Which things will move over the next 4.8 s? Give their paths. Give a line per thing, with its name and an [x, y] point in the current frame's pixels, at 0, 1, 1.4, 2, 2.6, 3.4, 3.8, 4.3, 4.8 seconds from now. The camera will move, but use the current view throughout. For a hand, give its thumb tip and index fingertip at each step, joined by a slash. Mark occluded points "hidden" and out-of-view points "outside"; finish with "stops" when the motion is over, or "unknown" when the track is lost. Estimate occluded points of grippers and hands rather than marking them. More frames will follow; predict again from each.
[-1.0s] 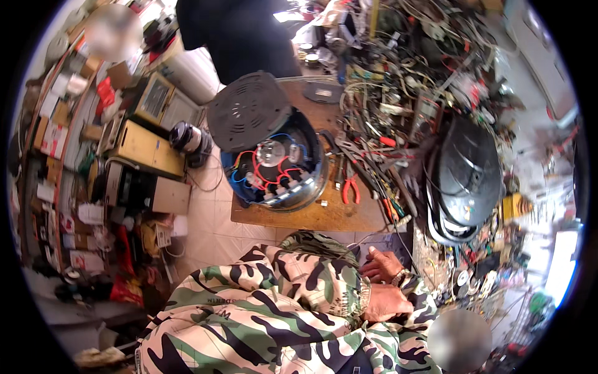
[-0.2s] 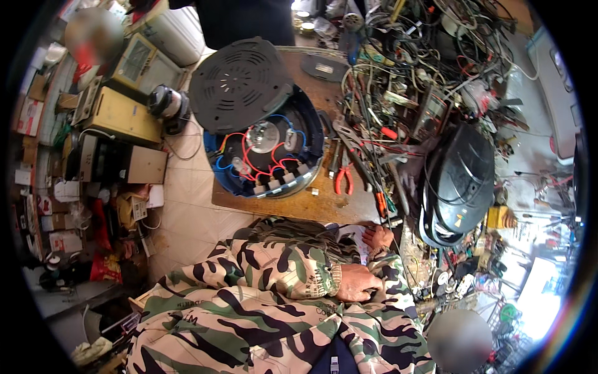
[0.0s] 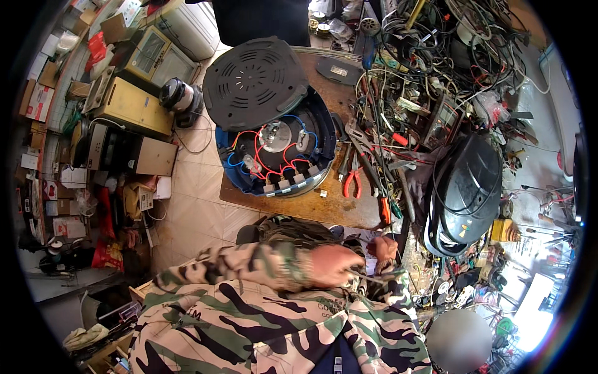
blue electric cooker with loose gray base cover: [275, 138] [281, 139] [264, 135] [265, 149] [268, 149] [278, 145] [279, 147] [278, 145] [279, 158]
power cord with beige connector: [363, 275] [354, 118] [332, 150] [238, 193] [394, 211] [406, 84] [418, 102] [392, 91] [420, 171]
left hand: [351, 276]/[361, 263] [243, 164]/[236, 133] [212, 132]/[225, 102] [258, 101]/[290, 103] [237, 103]/[241, 81] [217, 140]/[218, 135] [214, 140]/[216, 138] [216, 139]/[219, 136] [228, 134]/[230, 129]
right hand: [376, 238]/[372, 241] [350, 132]/[345, 132] [324, 169]/[320, 173] [240, 209]/[242, 215] [379, 224]/[375, 224] [406, 91]/[403, 93] [417, 113]/[408, 119] [386, 99]/[384, 100] [407, 183]/[407, 177]

